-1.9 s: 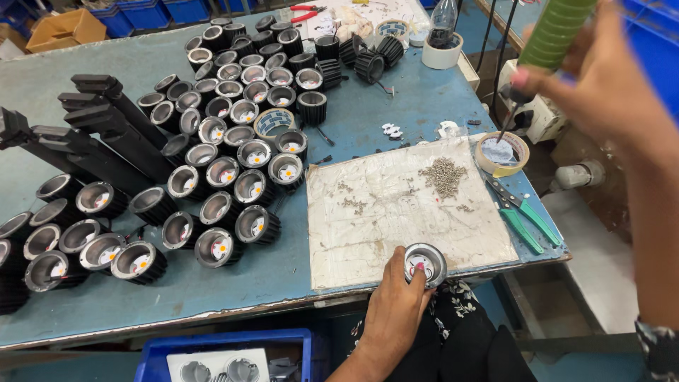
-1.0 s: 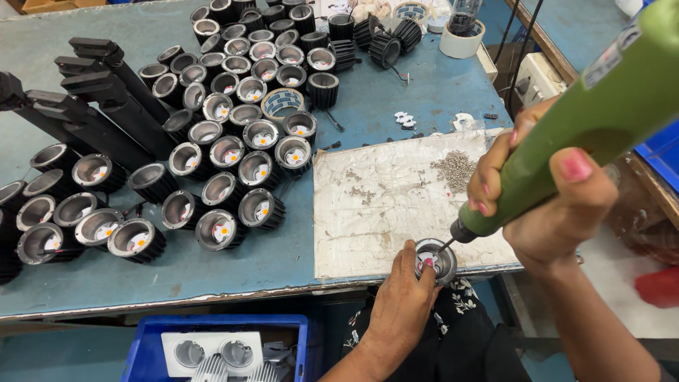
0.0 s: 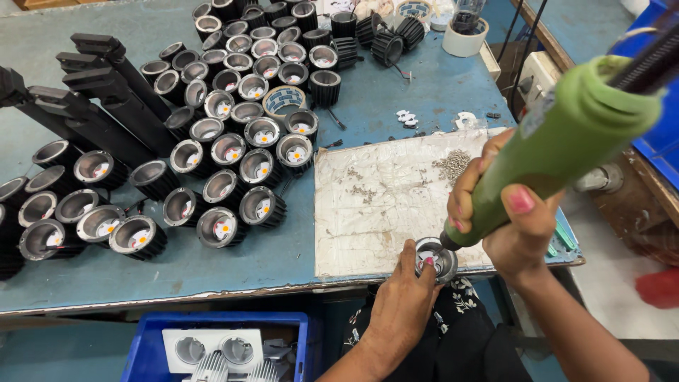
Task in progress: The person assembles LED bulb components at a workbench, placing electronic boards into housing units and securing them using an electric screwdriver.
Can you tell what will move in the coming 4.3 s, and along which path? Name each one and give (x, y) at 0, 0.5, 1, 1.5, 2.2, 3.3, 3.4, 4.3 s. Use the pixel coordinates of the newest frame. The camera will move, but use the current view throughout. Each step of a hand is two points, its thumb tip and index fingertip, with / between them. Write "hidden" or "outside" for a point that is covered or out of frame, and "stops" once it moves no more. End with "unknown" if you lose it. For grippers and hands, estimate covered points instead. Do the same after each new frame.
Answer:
green electric screwdriver: (541, 149) (593, 138) (647, 34) outside outside outside outside outside
black finned LED housing with wire: (434, 261) (433, 258) (438, 222) (434, 222) (434, 222) (434, 222) (434, 222) (429, 239)
left hand: (439, 288)/(427, 266) (442, 285)/(427, 263) (446, 250)/(428, 238) (366, 181)/(359, 178) (433, 234)/(432, 228) (466, 259)/(454, 217) (459, 259)/(427, 198) (445, 261)/(410, 204)
right hand: (511, 185)/(492, 167) (662, 137)/(567, 133) outside/(650, 17) outside outside outside/(649, 131) outside/(652, 130) outside

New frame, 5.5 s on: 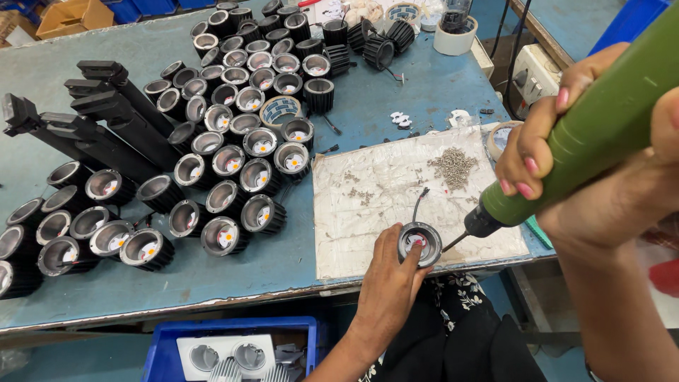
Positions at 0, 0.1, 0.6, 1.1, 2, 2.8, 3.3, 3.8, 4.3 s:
green electric screwdriver: (589, 133) (579, 128) (521, 114) (476, 117) (472, 119) (484, 110) (484, 125) (542, 103) (496, 142)
left hand: (429, 270)/(417, 241) (428, 269)/(414, 243) (428, 268)/(411, 245) (425, 266)/(408, 245) (425, 264)/(412, 241) (425, 266)/(392, 230) (438, 261)/(413, 224) stops
right hand: outside/(568, 109) (673, 114)/(556, 114) (497, 146)/(474, 132) (448, 158)/(441, 138) (451, 154)/(438, 132) (463, 139)/(446, 130) (460, 161)/(443, 140) (534, 134)/(488, 131) (470, 187)/(445, 161)

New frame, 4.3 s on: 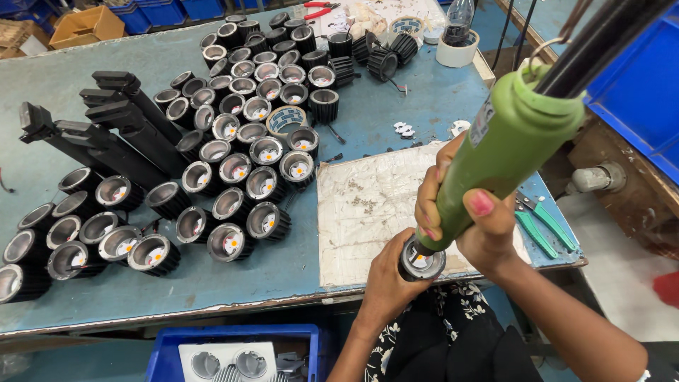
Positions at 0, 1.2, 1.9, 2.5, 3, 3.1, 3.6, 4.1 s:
green electric screwdriver: (493, 154) (520, 144) (506, 149) (547, 117) (630, 14) stops
black finned LED housing with wire: (421, 259) (420, 256) (420, 255) (420, 256) (432, 269) (453, 280) (486, 299) (474, 320)
left hand: (438, 272)/(416, 230) (439, 273)/(418, 233) (440, 272)/(418, 231) (438, 275)/(417, 234) (473, 288)/(422, 240) (495, 302)/(445, 250) (511, 325)/(475, 265) (457, 305)/(462, 277)
right hand: (470, 195)/(447, 171) (518, 188)/(462, 170) (480, 192)/(460, 167) (540, 146)/(494, 138) (501, 220)/(482, 219) (485, 254)/(454, 250) (492, 276)/(477, 263) (484, 276)/(472, 278)

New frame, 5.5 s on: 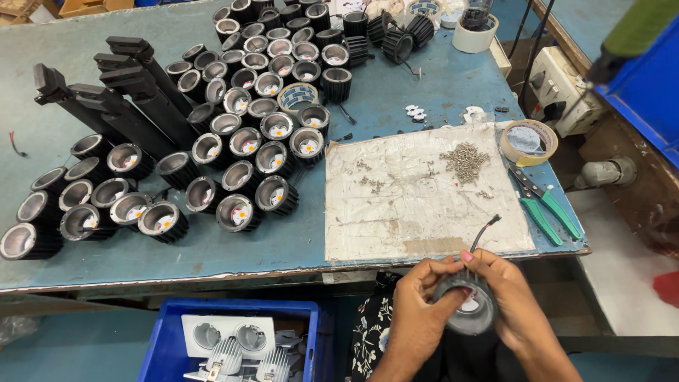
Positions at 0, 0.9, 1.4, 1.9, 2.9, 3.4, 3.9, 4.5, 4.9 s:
black finned LED housing with wire: (465, 303) (463, 277) (440, 237) (429, 232) (430, 227) (428, 227) (422, 227) (429, 224) (428, 224)
left hand: (465, 289)/(461, 268) (482, 310)/(446, 246) (454, 262)/(448, 214) (438, 253)/(426, 201) (431, 250)/(436, 227) stops
right hand: (470, 255)/(461, 263) (481, 235)/(478, 249) (473, 227)/(466, 222) (448, 231)/(448, 219) (442, 257)/(443, 239) (420, 139)/(420, 134) (397, 134)/(408, 127) (399, 124)/(410, 119) (438, 176)/(436, 170)

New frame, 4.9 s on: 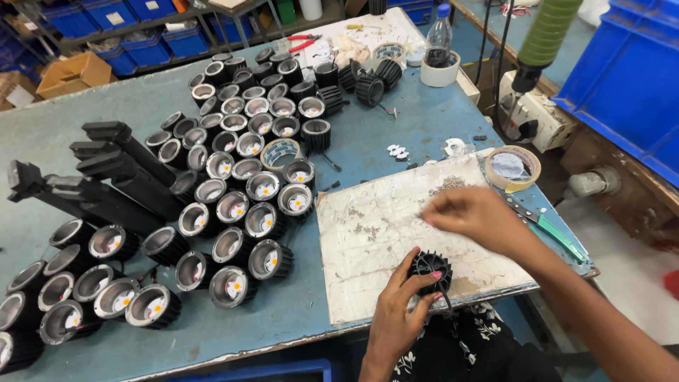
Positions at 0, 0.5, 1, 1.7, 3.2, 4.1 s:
left hand: (439, 297)/(436, 278) (435, 298)/(433, 279) (432, 299)/(434, 282) (427, 275)/(428, 267) stops
right hand: (431, 223)/(427, 216) (443, 275)/(441, 264) (443, 277)/(433, 266) (441, 279)/(427, 258) (480, 179)/(476, 172) (540, 150)/(542, 145)

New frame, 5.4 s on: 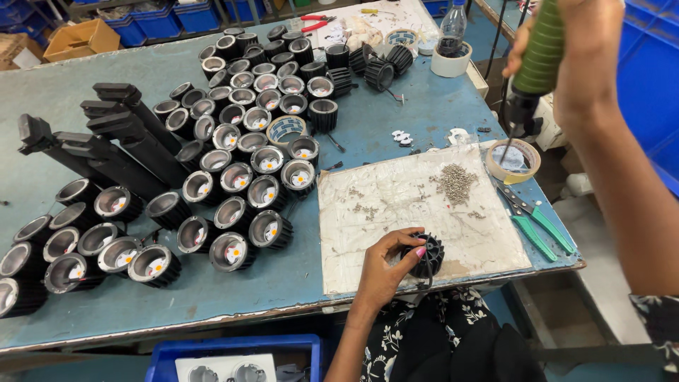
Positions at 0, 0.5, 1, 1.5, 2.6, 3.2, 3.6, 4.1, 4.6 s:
green electric screwdriver: (543, 48) (540, 59) (503, 116) (489, 113) (474, 98) (468, 101) (462, 104) (478, 99) (476, 107)
right hand: outside/(542, 25) (597, 14)/(530, 59) (512, 107)/(475, 133) (477, 121)/(454, 137) (456, 124)/(439, 139) (451, 126)/(435, 145) (440, 129)/(428, 152) (463, 123)/(444, 146) (455, 133)/(439, 158)

